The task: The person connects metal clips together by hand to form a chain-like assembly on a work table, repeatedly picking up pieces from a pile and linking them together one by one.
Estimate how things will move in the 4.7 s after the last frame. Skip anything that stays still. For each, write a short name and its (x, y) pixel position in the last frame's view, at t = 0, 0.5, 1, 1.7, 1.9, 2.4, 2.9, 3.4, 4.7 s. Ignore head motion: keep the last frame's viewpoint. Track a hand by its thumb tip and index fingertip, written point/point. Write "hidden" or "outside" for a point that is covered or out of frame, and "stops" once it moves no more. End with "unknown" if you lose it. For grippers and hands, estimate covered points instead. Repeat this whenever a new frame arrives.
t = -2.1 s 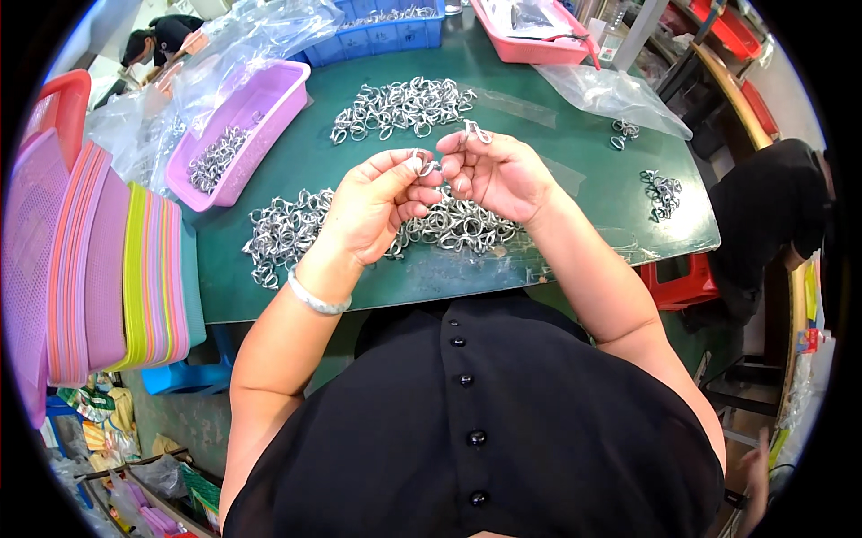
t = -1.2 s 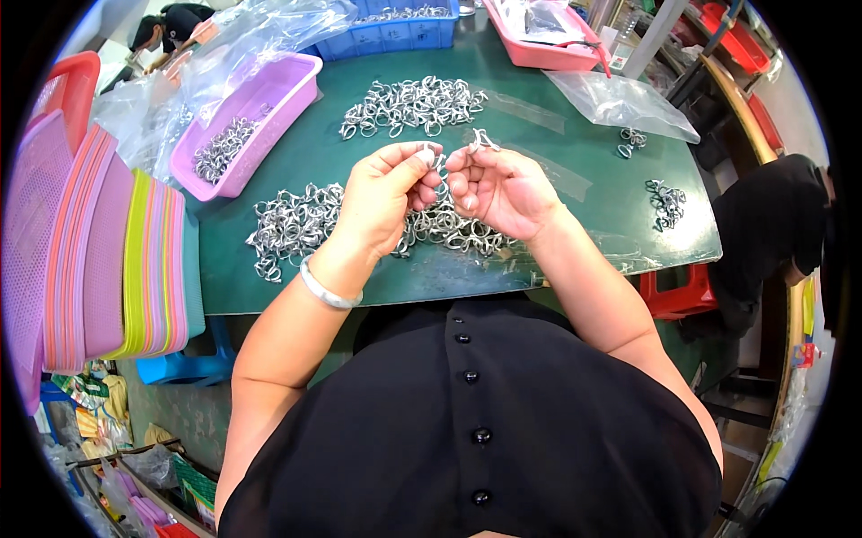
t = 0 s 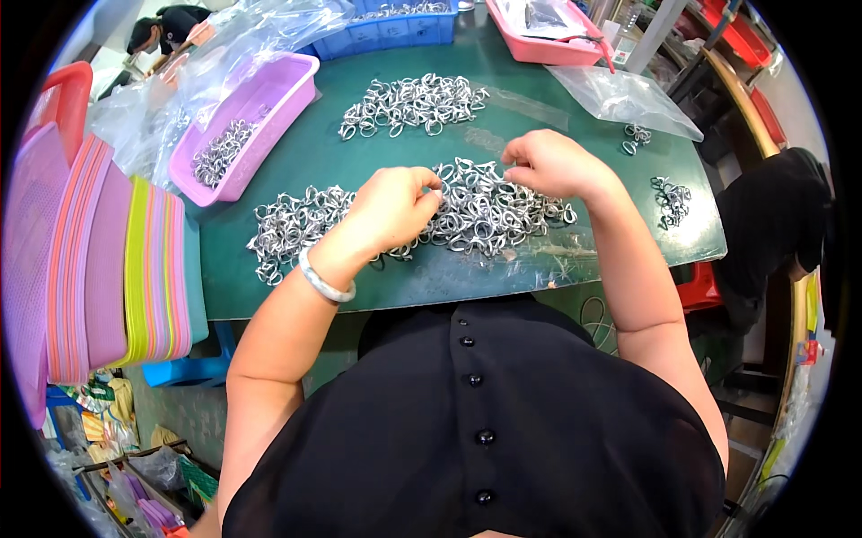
silver metal clip: hidden hidden (429, 116) (442, 144) (446, 148) (444, 153) (439, 155) (427, 164) hidden
silver metal clip: hidden (461, 110) (468, 101) (468, 139) (468, 147) (468, 152) (465, 157) (450, 176) hidden
left hand: (437, 193)/(434, 189) (434, 130)/(420, 126) (432, 114)/(427, 116) (445, 144)/(449, 132) (446, 148)/(451, 137) (445, 157)/(445, 137) (440, 166)/(443, 136) (426, 170)/(436, 139) (426, 127)/(415, 129)
right hand: (514, 177)/(511, 167) (469, 117)/(464, 109) (475, 107)/(470, 103) (479, 138)/(467, 127) (479, 147)/(467, 138) (481, 157)/(472, 149) (477, 158)/(466, 149) (470, 173)/(451, 162) (498, 110)/(492, 115)

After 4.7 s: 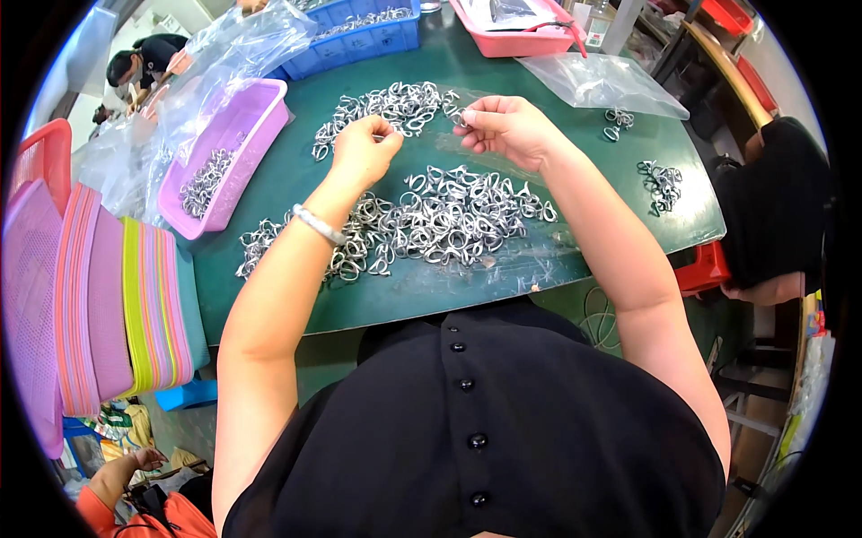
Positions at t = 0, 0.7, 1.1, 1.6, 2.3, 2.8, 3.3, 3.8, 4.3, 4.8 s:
silver metal clip: hidden (430, 165) (432, 174) (426, 179) (424, 186) hidden hidden hidden hidden hidden
silver metal clip: (458, 118) (456, 138) (449, 161) (440, 171) (439, 172) (473, 186) hidden hidden hidden hidden
silver metal clip: hidden hidden hidden hidden hidden hidden (371, 138) (389, 149) (408, 175) (409, 183)
silver metal clip: hidden hidden (409, 152) (409, 152) (409, 152) (409, 152) (409, 148) (421, 141) (427, 183) (422, 189)
left hand: (398, 138)/(388, 141) (423, 177)/(424, 167) (433, 185)/(421, 187) (426, 187)/(418, 193) (421, 192)/(426, 202) (429, 212)/(413, 210) (372, 148)/(360, 149) (386, 158)/(380, 155) (405, 186)/(409, 165) (411, 205)/(412, 187)
right hand: (466, 113)/(461, 118) (474, 144)/(460, 138) (462, 171)/(457, 171) (455, 169)/(451, 178) (445, 183)/(440, 183) (483, 193)/(483, 185) (410, 151)/(415, 144) (434, 144)/(430, 147) (447, 187)/(446, 174) (450, 188)/(445, 162)

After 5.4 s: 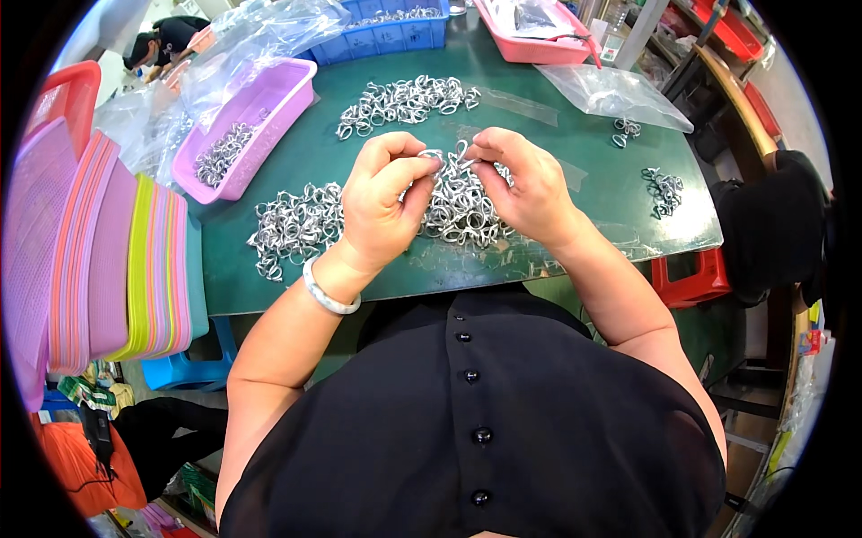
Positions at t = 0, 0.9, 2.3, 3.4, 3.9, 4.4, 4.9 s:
silver metal clip: hidden hidden (452, 160) (433, 238) (420, 249) (407, 261) (379, 203)
silver metal clip: hidden hidden (487, 149) hidden hidden (416, 234) (405, 178)
left hand: (430, 173)/(434, 163) (434, 188)/(432, 177) (438, 148)/(452, 131) (417, 229)/(435, 212) (414, 249)/(424, 240) (404, 242)/(409, 245) (377, 172)/(392, 184)
right hand: (478, 165)/(481, 140) (497, 160)/(492, 147) (505, 144)/(489, 131) (456, 223)/(449, 200) (426, 243)/(417, 224) (418, 244)/(409, 223) (411, 185)/(396, 166)

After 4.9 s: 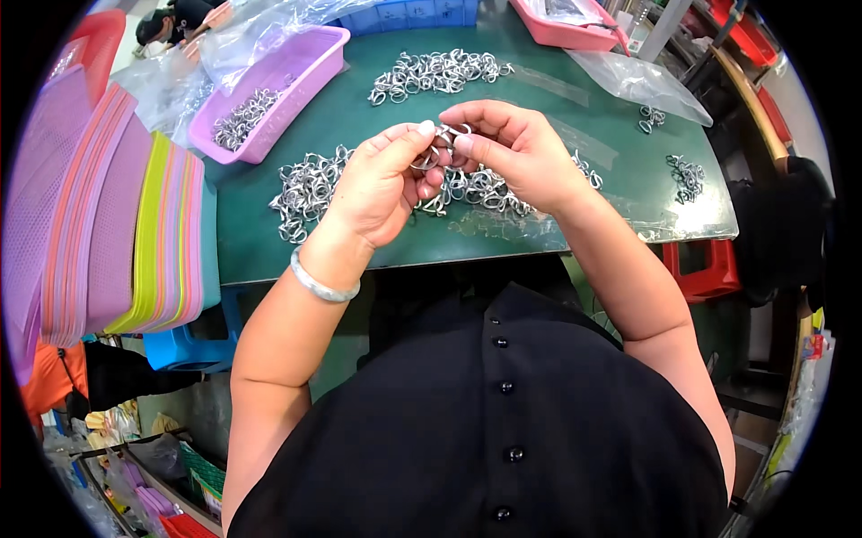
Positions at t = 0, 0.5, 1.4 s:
silver metal clip: (426, 157) (468, 117) (457, 111)
silver metal clip: (454, 134) (500, 111) (480, 115)
left hand: (426, 126)/(440, 140) (466, 122)/(476, 99) (460, 112)/(461, 96)
right hand: (462, 140)/(444, 122) (508, 118)/(501, 92) (490, 116)/(481, 106)

